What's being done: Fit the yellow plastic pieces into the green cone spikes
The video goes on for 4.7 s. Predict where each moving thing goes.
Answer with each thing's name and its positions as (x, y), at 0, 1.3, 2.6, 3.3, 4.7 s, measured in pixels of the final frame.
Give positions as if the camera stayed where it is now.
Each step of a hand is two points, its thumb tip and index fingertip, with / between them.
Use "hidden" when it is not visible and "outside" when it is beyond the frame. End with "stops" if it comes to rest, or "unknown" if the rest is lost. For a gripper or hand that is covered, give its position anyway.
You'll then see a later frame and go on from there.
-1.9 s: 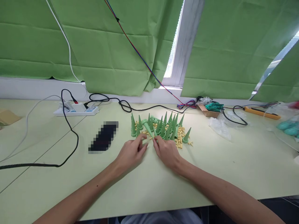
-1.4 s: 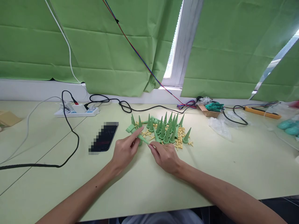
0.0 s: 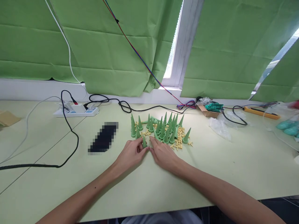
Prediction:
left hand: (148, 147)/(142, 152) (150, 149)/(141, 159) (146, 142)/(145, 147) (148, 145)/(148, 152) (145, 141)/(143, 150)
right hand: (151, 148)/(149, 137) (154, 145)/(149, 142) stops

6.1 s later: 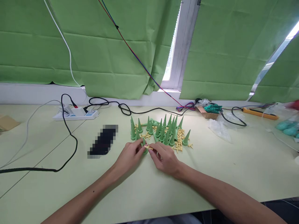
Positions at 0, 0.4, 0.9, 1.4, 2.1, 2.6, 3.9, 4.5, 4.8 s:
green plastic cone spike: (144, 147) (144, 146) (142, 145) (140, 142) (141, 143) (141, 143) (143, 146) stops
left hand: (145, 146)/(143, 151) (147, 149)/(142, 154) (146, 148)/(144, 152) (148, 145)/(146, 147) (149, 144)/(148, 147) (149, 143)/(148, 147) stops
right hand: (151, 151)/(148, 150) (151, 151)/(149, 152) (151, 151)/(148, 152) (151, 149)/(149, 150) (152, 148)/(149, 149) (151, 149)/(148, 150) (151, 147)/(155, 155) stops

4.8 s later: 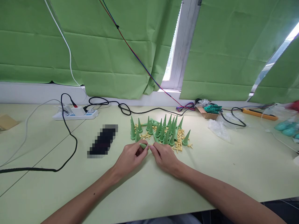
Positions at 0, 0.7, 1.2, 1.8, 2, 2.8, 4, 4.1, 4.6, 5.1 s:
left hand: (147, 148)/(147, 149) (146, 147)/(147, 146) (146, 146)/(147, 147) (146, 146)/(147, 147) (145, 144)/(145, 146) (146, 146)/(147, 147) (149, 146)/(149, 143) stops
right hand: (151, 146)/(155, 155) (150, 147)/(153, 154) (151, 147)/(152, 152) (151, 146)/(152, 153) (151, 147)/(149, 145) (151, 149)/(150, 151) (152, 147)/(153, 152) stops

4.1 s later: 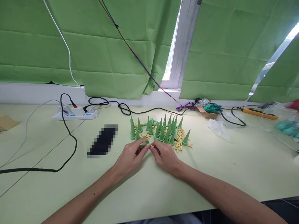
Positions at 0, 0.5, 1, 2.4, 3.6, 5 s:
green plastic cone spike: (144, 144) (144, 144) (145, 145) (148, 149) (148, 147) (149, 146)
left hand: (149, 146)/(149, 143) (149, 146)/(149, 143) (150, 148)/(150, 142) (147, 141)/(143, 157) (146, 148)/(152, 144) (151, 148)/(147, 155)
right hand: (152, 147)/(153, 153) (152, 147)/(153, 152) (153, 146)/(153, 152) (156, 143)/(157, 151) (156, 144)/(160, 151) (154, 146)/(157, 152)

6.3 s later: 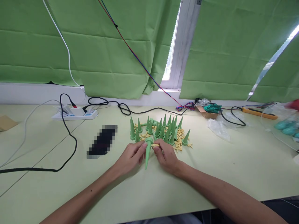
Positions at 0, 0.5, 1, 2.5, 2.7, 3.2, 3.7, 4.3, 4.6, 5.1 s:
green plastic cone spike: (148, 151) (151, 153) (148, 149) (148, 148) (148, 148) (152, 141) (150, 148) (154, 154) (154, 154) (150, 152)
left hand: (147, 144)/(144, 158) (152, 151)/(152, 144) (146, 151)/(151, 147) (151, 149)/(148, 151) (151, 151)/(147, 154) (147, 142)/(145, 150) (150, 142)/(149, 158) (154, 148)/(152, 153) (152, 147)/(151, 152) (151, 147)/(151, 144)
right hand: (155, 146)/(153, 150) (156, 145)/(159, 152) (155, 145)/(159, 153) (153, 147)/(156, 154) (153, 146)/(157, 154) (158, 141)/(160, 150) (155, 145)/(156, 152) (154, 144)/(157, 150) stops

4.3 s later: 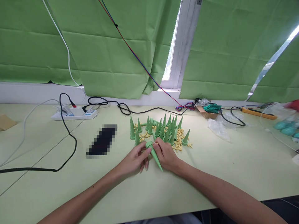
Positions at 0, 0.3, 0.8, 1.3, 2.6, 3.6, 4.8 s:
green plastic cone spike: (154, 154) (154, 153) (150, 152) (148, 147) (146, 149) (148, 147) (151, 144)
left hand: (154, 148)/(151, 153) (152, 147)/(151, 152) (151, 146)/(151, 144) (152, 150)/(149, 140) (148, 140)/(147, 156) (151, 146)/(146, 152) (150, 148)/(148, 149)
right hand: (154, 144)/(157, 150) (154, 144)/(157, 149) (154, 144)/(159, 151) (154, 145)/(159, 152) (153, 148)/(154, 155) (153, 146)/(157, 154) (157, 142)/(160, 151)

